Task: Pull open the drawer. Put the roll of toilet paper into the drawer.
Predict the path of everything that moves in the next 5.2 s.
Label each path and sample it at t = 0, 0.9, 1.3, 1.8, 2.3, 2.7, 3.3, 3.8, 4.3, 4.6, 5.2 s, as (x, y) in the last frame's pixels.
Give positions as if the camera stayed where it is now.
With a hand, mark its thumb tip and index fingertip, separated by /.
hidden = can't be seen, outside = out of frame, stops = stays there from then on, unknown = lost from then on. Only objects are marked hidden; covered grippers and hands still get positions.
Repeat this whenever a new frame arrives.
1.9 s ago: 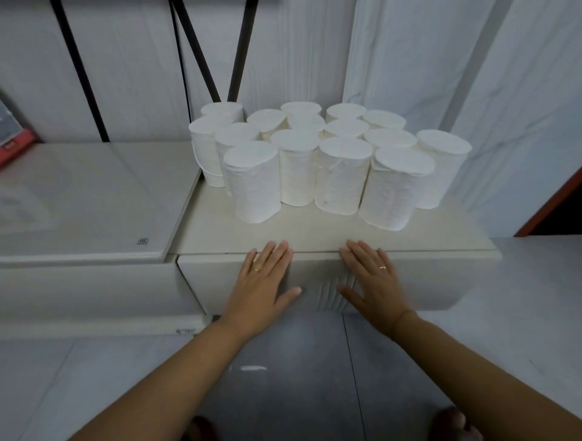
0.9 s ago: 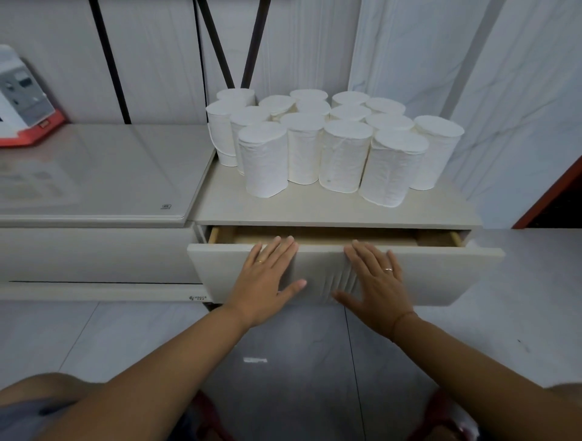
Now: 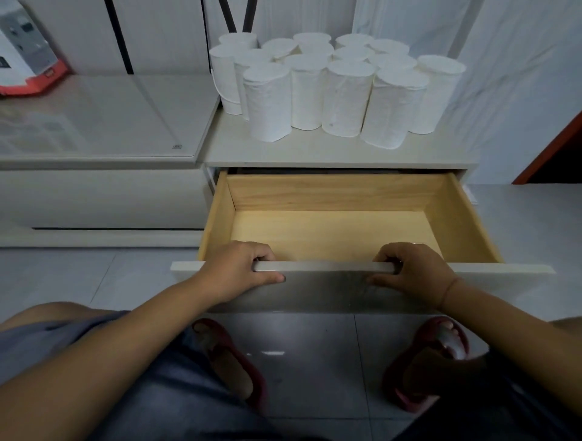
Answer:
wooden drawer with grey front: (338, 241) (333, 252) stops
white toilet paper roll: (394, 109) (394, 109) (388, 110) (279, 207) (277, 207) (245, 196) (245, 186) stops
white toilet paper roll: (268, 102) (268, 102) (268, 102) (268, 102) (268, 102) (268, 102) (264, 102) (268, 123) (297, 221) (298, 221) (241, 231)
left hand: (286, 277)/(277, 271) (255, 208)/(248, 182) (250, 211)/(224, 177) (250, 205)/(226, 181) (245, 194)/(227, 172) (248, 196)/(233, 172) (247, 197)/(233, 173) (248, 198)/(233, 174) (247, 197)/(235, 175) (247, 196)/(240, 175) (248, 199)/(240, 174)
right hand: (366, 278)/(373, 268) (380, 109)/(424, 85) (374, 105)/(409, 87) (278, 225)/(283, 188) (287, 194)/(292, 206) (250, 190)/(255, 202) (253, 94)/(264, 56) (263, 128)/(256, 90) (298, 244)/(292, 198) (298, 209)/(303, 203) (243, 224)/(251, 225)

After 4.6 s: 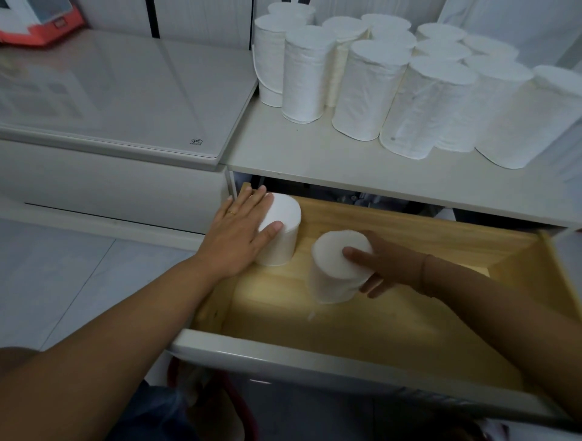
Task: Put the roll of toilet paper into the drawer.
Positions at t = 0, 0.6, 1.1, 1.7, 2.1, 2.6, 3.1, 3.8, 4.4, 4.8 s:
white toilet paper roll: (339, 266) (263, 269) (273, 264) stops
white toilet paper roll: (426, 108) (426, 108) (426, 108) (410, 146) (366, 228) (350, 277) (262, 312) (247, 314) stops
white toilet paper roll: (369, 90) (369, 90) (369, 90) (369, 90) (369, 90) (369, 90) (369, 90) (369, 90) (365, 93) (370, 173)
left hand: (277, 221)/(270, 189) (277, 223)/(271, 188) (279, 225)/(272, 188) (279, 225)/(272, 188) (279, 225)/(272, 188) (278, 225)/(271, 190) (277, 225)/(271, 189) (287, 225)/(282, 189) (290, 230)/(286, 194) (292, 228)/(286, 193)
right hand: (340, 248)/(343, 235) (266, 256)/(274, 253) (418, 95)/(455, 50) (413, 149)/(439, 85) (371, 251)/(367, 180) (358, 262)/(349, 254) (283, 307)/(281, 315) (355, 146)/(364, 142) (357, 74)/(393, 54) (379, 177)/(389, 131)

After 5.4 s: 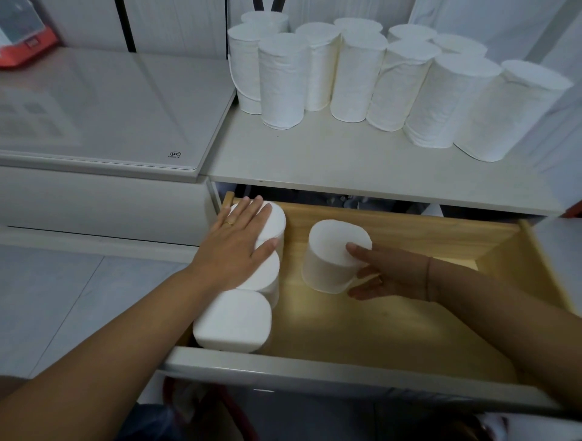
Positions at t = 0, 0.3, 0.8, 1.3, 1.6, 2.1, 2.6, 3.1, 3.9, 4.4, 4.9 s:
white toilet paper roll: (336, 256) (319, 242) (317, 233) stops
white toilet paper roll: (450, 101) (450, 101) (450, 101) (450, 101) (448, 98) (414, 190) (382, 273) (313, 284) stops
white toilet paper roll: (511, 110) (511, 110) (511, 110) (511, 110) (511, 110) (511, 110) (511, 110) (511, 110) (511, 110) (506, 112) (438, 228)
left hand: (277, 237)/(269, 202) (277, 234)/(268, 201) (304, 230)/(299, 189) (321, 238)/(316, 201) (321, 237)/(316, 201) (321, 238)/(316, 202) (320, 238)/(315, 201) (317, 233)/(313, 200) (353, 243)/(344, 202) (353, 242)/(345, 201) (352, 239)/(345, 202)
right hand: (343, 248)/(342, 249) (325, 236)/(330, 236) (374, 162)/(379, 174) (427, 91)/(470, 57) (431, 81)/(468, 64) (408, 195)/(433, 130) (376, 259)/(383, 238) (330, 273)/(325, 278) (503, 101)/(569, 92) (486, 100)/(531, 96) (439, 246)/(440, 192)

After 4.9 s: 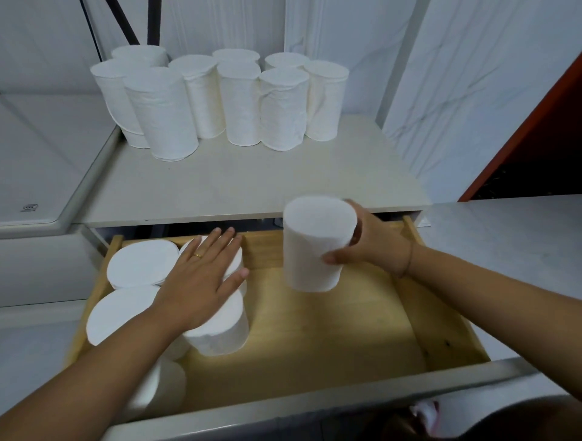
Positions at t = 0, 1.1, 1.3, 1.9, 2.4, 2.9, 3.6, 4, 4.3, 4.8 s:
white toilet paper roll: (316, 243) (207, 369) (201, 371) stops
white toilet paper roll: (164, 114) (164, 114) (164, 114) (164, 114) (164, 115) (226, 182) (294, 277) (279, 290) (277, 290) (265, 265)
left hand: (244, 265)/(239, 228) (225, 275)/(227, 233) (224, 273)/(226, 232) (160, 229)/(148, 194) (164, 232)/(151, 198) (189, 245)/(173, 206) (230, 291)/(230, 245) stops
right hand: (323, 258)/(321, 206) (219, 364)/(225, 360) (212, 360)/(221, 361) (147, 129)/(191, 99) (142, 127)/(186, 98) (209, 216)/(240, 156) (286, 309)/(295, 247) (288, 267)/(288, 261) (283, 281)/(294, 276) (271, 257)/(283, 262)

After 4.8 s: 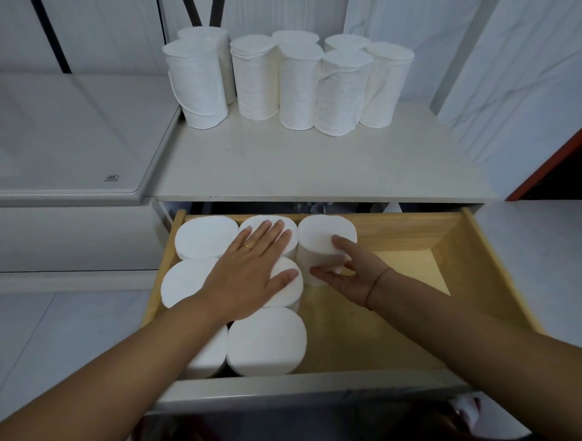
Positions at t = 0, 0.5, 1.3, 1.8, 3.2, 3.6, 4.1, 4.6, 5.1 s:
white toilet paper roll: (343, 93) (343, 93) (340, 99) (406, 222) (333, 291) (334, 287) stops
white toilet paper roll: (299, 86) (299, 86) (299, 86) (299, 86) (299, 86) (299, 86) (300, 85) (350, 139) (409, 262)
left hand: (292, 268)/(289, 224) (293, 243)/(284, 204) (290, 239)/(280, 199) (292, 247)/(283, 209) (289, 249)/(282, 210) (277, 226)/(264, 187) (275, 226)/(264, 186) (278, 228)/(266, 189) (289, 256)/(281, 214)
right hand: (327, 240)/(334, 248) (355, 143)/(374, 130) (332, 82)/(363, 61) (414, 226)/(430, 169) (339, 257)/(356, 271) (298, 98)/(335, 82) (281, 72)/(320, 59) (344, 138)/(377, 105) (422, 281)/(417, 227)

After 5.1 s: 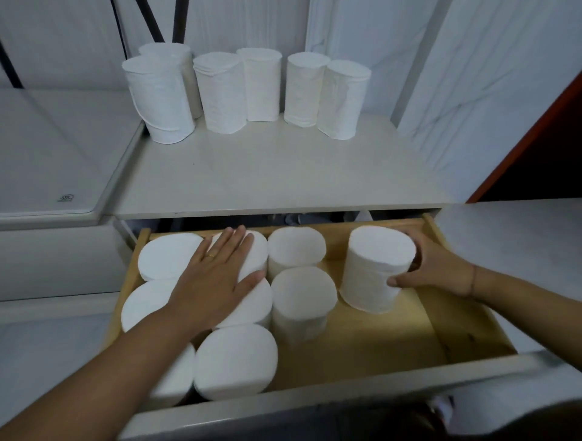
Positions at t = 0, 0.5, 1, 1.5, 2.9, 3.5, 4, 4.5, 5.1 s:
white toilet paper roll: (376, 268) (370, 289) (336, 348) (313, 351) hidden (313, 352) stops
white toilet paper roll: (159, 100) (159, 100) (159, 100) (159, 100) (173, 122) (391, 230) (358, 262) (349, 254) (352, 251)
left hand: (258, 270)/(249, 228) (260, 267)/(249, 228) (258, 269)/(250, 227) (257, 266)/(250, 226) (196, 203)/(183, 179) (303, 258)/(292, 219) (312, 271)/(302, 229) stops
right hand: (388, 286)/(381, 234) (371, 276)/(361, 270) (338, 347)/(324, 342) (308, 334)/(312, 328) (157, 136)/(188, 101) (372, 249)/(384, 196) (344, 288)/(375, 251) (353, 244)/(353, 256) (361, 138)/(376, 135)

